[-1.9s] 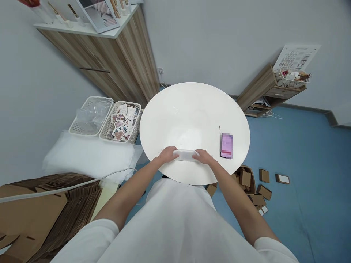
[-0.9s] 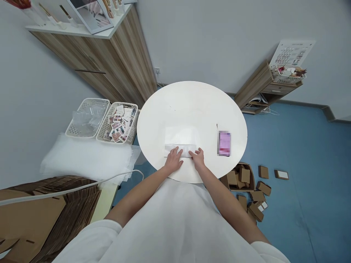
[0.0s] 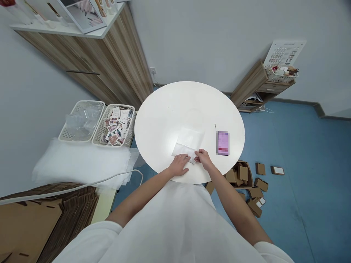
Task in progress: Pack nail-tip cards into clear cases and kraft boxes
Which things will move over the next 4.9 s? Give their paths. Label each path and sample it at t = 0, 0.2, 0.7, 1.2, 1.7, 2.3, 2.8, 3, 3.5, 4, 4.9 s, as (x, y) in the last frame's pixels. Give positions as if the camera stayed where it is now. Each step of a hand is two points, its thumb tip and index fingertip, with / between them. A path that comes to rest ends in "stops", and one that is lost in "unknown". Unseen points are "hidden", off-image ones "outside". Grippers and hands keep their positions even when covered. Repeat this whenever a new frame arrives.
white foam-wrapped packet: (185, 150) (185, 149) (185, 150) (181, 148) (181, 145) (185, 145) (185, 145) (185, 144) (185, 146) (184, 160) (185, 150)
left hand: (188, 170)/(192, 159) (189, 170)/(191, 156) (187, 173)/(191, 163) (175, 159)/(166, 154) (176, 152)/(174, 148) (184, 164)/(188, 154) (184, 163)/(186, 154) (184, 163)/(188, 150) (180, 164)/(186, 149) (178, 171)/(184, 163) (181, 152)/(180, 150)
right hand: (195, 152)/(197, 154) (192, 153)/(191, 152) (193, 158)/(192, 151) (188, 158)/(187, 148) (186, 158)/(186, 148) (187, 155)/(186, 148) (190, 151)/(188, 144) (188, 162)/(183, 147) (190, 161)/(183, 149) (190, 172)/(183, 162) (189, 154)/(192, 148)

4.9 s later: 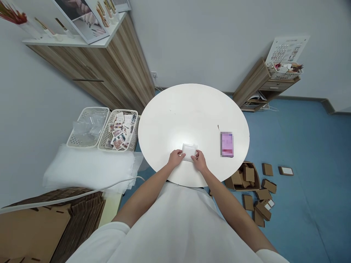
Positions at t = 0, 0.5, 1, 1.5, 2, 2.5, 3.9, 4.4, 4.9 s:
white foam-wrapped packet: (189, 152) (189, 151) (189, 151) (185, 150) (158, 137) (149, 132) stops
left hand: (185, 155)/(183, 153) (184, 154)/(185, 151) (182, 152)/(179, 150) (180, 153)/(179, 152) (154, 146)/(152, 138) (146, 142)/(144, 133) (146, 143)/(143, 136) (148, 161)/(148, 155) (107, 202)/(104, 199)
right hand: (193, 156)/(196, 150) (193, 155)/(192, 153) (197, 154)/(198, 150) (191, 152)/(189, 149) (163, 142)/(165, 135) (152, 139)/(154, 130) (155, 147)/(162, 137) (158, 163)/(158, 158) (122, 182)/(122, 179)

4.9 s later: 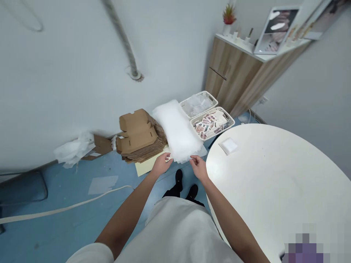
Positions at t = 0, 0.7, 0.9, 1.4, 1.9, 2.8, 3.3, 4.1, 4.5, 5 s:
kraft cardboard mailer box: (137, 131) (137, 131) (138, 132) (138, 132) (136, 130) (136, 127) (137, 127) (207, 147) (248, 197) (252, 199)
left hand: (173, 159)/(172, 154) (122, 149)/(119, 143) (121, 148)/(121, 142) (116, 146)/(119, 148) (134, 149)/(134, 144) (134, 144)/(137, 145) (127, 144)/(124, 138) (180, 148)/(183, 147) (224, 180)/(227, 178) (233, 185)/(233, 183)
right hand: (191, 160)/(191, 157) (155, 139)/(154, 133) (155, 137)/(153, 129) (158, 133)/(158, 132) (152, 128)/(153, 129) (150, 130)/(152, 140) (153, 127)/(154, 123) (223, 177)/(230, 167) (270, 240)/(276, 228) (265, 238)/(273, 231)

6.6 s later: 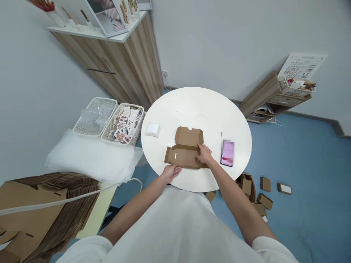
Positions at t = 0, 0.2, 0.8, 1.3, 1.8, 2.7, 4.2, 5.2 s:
left hand: (178, 164)/(179, 166) (178, 163)/(179, 165) (178, 162)/(179, 163) (172, 162)/(170, 163) (168, 159)/(169, 153) (176, 161)/(173, 153) (176, 159)/(173, 148) (180, 168)/(184, 149)
right hand: (197, 157)/(198, 144) (196, 158)/(198, 146) (190, 168)/(195, 148) (191, 167)/(194, 148) (191, 167)/(194, 148) (189, 168)/(192, 148) (189, 171)/(191, 148) (206, 163)/(205, 157)

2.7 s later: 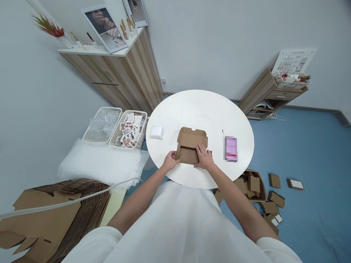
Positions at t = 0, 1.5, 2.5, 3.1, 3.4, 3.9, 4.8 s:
left hand: (180, 160)/(177, 153) (181, 158)/(177, 148) (185, 167)/(187, 148) (186, 168)/(188, 148) (188, 162)/(185, 149) (181, 161)/(181, 159) (184, 160)/(185, 158)
right hand: (194, 167)/(195, 147) (194, 169)/(195, 147) (210, 159)/(209, 154) (199, 159)/(201, 154) (203, 159)/(205, 159) (204, 159)/(206, 160) (210, 165)/(209, 162)

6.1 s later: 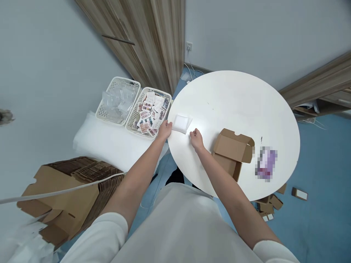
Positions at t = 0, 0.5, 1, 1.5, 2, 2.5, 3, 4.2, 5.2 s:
white foam-wrapped packet: (181, 123) (182, 125) (188, 136) (230, 164) (229, 168) stops
left hand: (172, 123)/(168, 120) (179, 125)/(179, 121) (184, 135)/(183, 131) (222, 161)/(219, 154) (218, 165)/(218, 161) (220, 167)/(220, 165) (212, 165)/(213, 159) (216, 139)/(220, 142) (212, 155)/(221, 139)

